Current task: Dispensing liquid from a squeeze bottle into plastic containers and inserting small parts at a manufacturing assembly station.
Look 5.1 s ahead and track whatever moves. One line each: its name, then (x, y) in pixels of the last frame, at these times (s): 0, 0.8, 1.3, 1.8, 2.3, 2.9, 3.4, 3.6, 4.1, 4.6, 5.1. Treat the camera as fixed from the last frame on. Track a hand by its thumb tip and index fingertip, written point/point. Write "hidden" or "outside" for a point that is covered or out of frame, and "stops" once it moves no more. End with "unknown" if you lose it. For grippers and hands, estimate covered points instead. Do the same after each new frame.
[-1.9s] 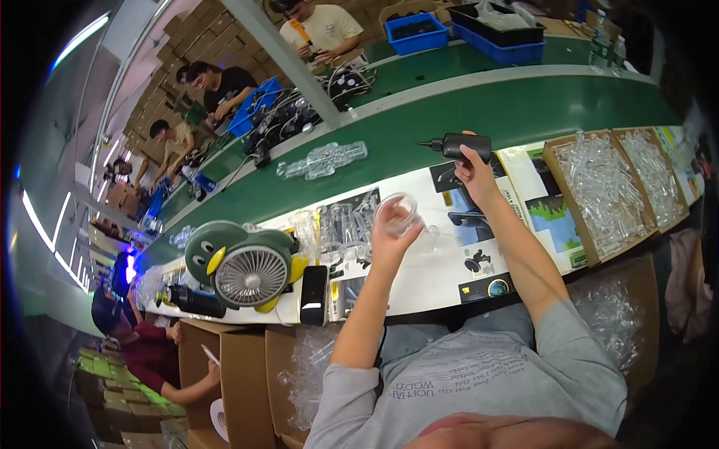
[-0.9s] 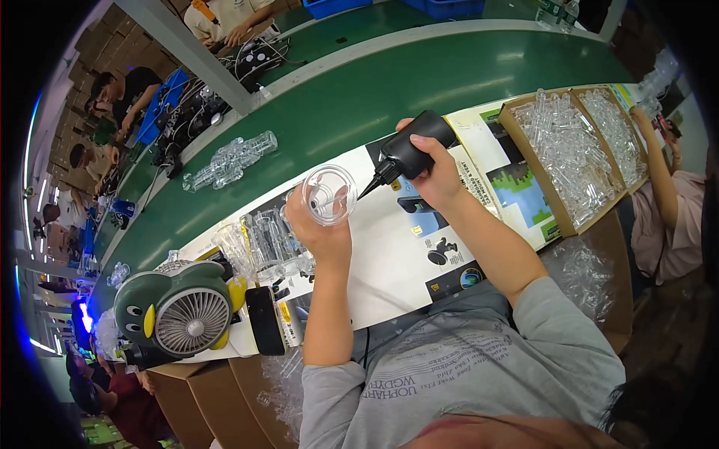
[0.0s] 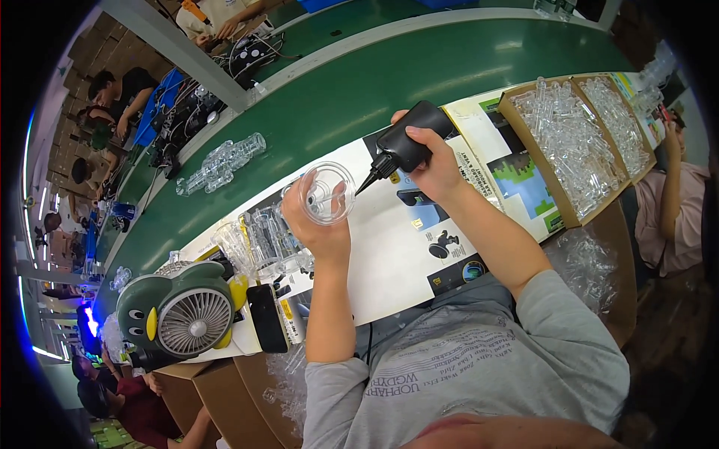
black squeeze bottle: (410, 138) (416, 134) (416, 131) (421, 128) stops
clear plastic container with round base: (326, 195) (329, 197) (331, 198) (331, 190) (333, 187) (338, 186) (339, 183) (341, 186) (342, 187) (338, 182) (335, 178)
left hand: (340, 187)/(310, 176) (343, 187)/(314, 177) (349, 188)/(316, 179) (351, 189)/(316, 169) (352, 191)/(315, 173) (354, 191)/(318, 164) (353, 192)/(322, 162) (354, 195)/(326, 162) (357, 188)/(332, 162) (348, 187)/(328, 168) (341, 188)/(321, 167)
right hand: (412, 130)/(397, 123) (418, 122)/(402, 116) (418, 121)/(403, 113) (419, 125)/(410, 109) (418, 129)/(411, 110) unknown

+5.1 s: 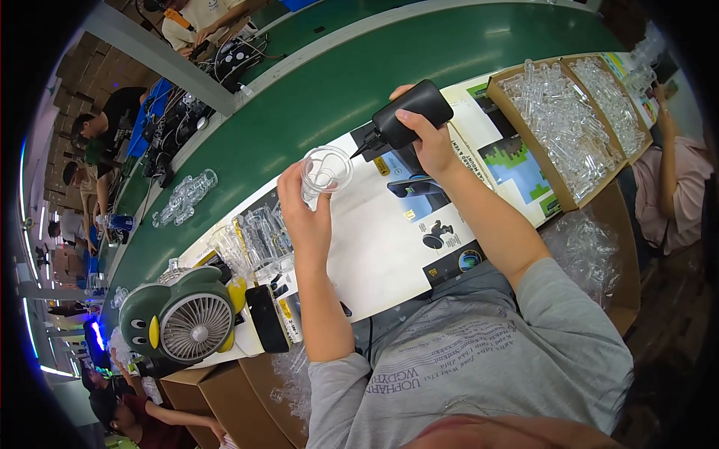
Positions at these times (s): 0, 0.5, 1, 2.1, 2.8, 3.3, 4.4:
black squeeze bottle: (409, 117) (404, 123) (403, 124) (408, 119) (407, 123) (420, 105) (408, 89)
clear plastic container with round base: (324, 174) (323, 170) (324, 173) (332, 175) (341, 173) (332, 167) (314, 176)
left hand: (330, 184)/(309, 165) (315, 186)/(305, 157) (309, 190)/(306, 158) (316, 192)/(316, 158) (329, 190)/(327, 157) (329, 185)/(317, 157) (307, 183)/(283, 172)
right hand: (402, 116)/(398, 97) (396, 124)/(391, 104) (392, 127)/(388, 108) (397, 120)/(394, 101) (394, 126)/(395, 105) (416, 95)/(413, 86) (415, 93)/(412, 84)

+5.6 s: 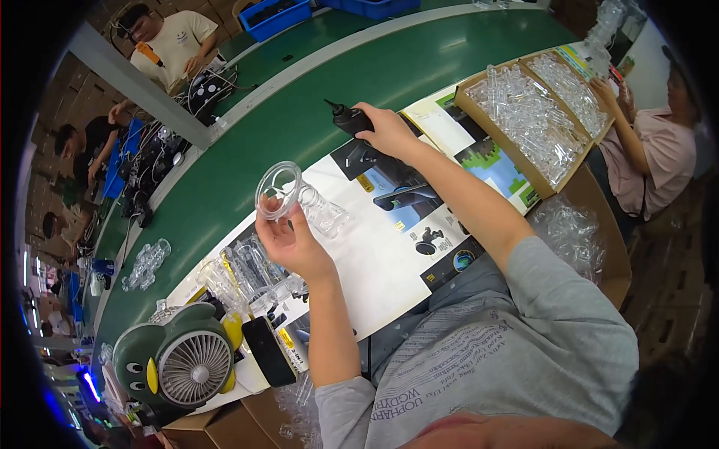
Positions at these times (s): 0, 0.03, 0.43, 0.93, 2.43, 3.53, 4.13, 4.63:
black squeeze bottle: (353, 120) (352, 122) (346, 107) (420, 85) (413, 95) (421, 95) stops
right hand: (358, 134)/(355, 110) (356, 136)/(353, 111) (347, 123)/(349, 97) (410, 95)/(423, 78) (407, 110)/(422, 92) (436, 141)/(443, 125) (502, 278)/(505, 285) (521, 249)/(522, 248)

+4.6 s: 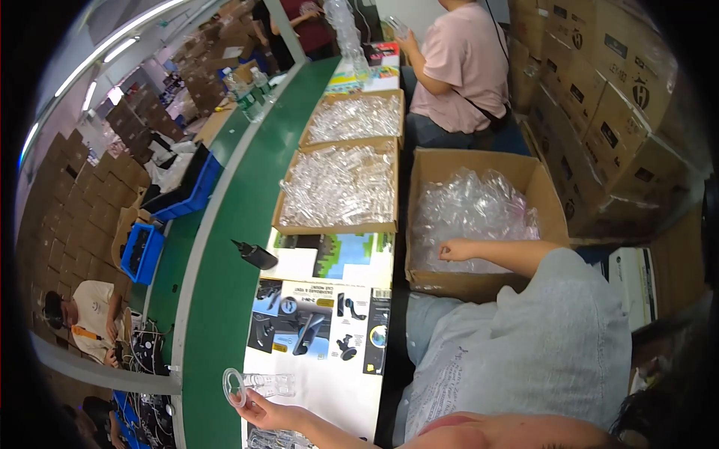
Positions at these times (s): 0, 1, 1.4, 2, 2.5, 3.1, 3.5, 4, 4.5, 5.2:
right hand: (438, 259)/(440, 256) (458, 223)/(456, 203) (462, 238)/(472, 211) (460, 241)/(456, 242) (449, 255)/(450, 255) (443, 254)/(451, 257) (441, 264)/(450, 268) (449, 273)/(451, 270) stops

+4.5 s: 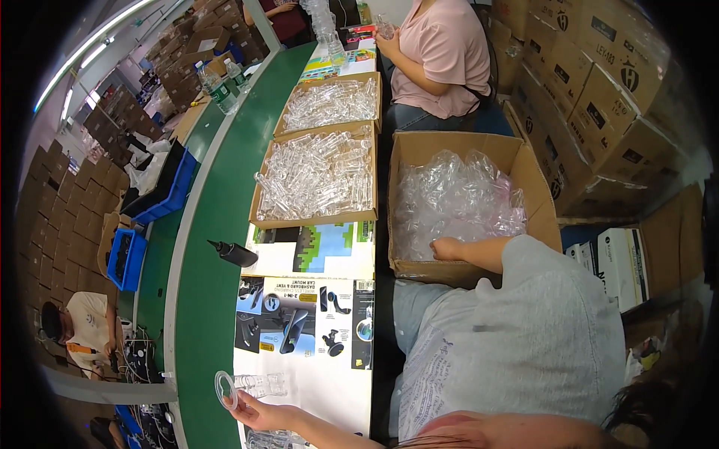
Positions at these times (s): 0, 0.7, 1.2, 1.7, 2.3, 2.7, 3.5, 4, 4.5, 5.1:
right hand: (438, 256)/(435, 252) (433, 254)/(434, 254) (431, 256)/(435, 255) (424, 254)/(437, 256) (421, 250)/(413, 230) (431, 273)/(422, 266) (432, 273)/(420, 262) (432, 293)/(415, 278) (403, 279)/(404, 269) (394, 279)/(404, 273)

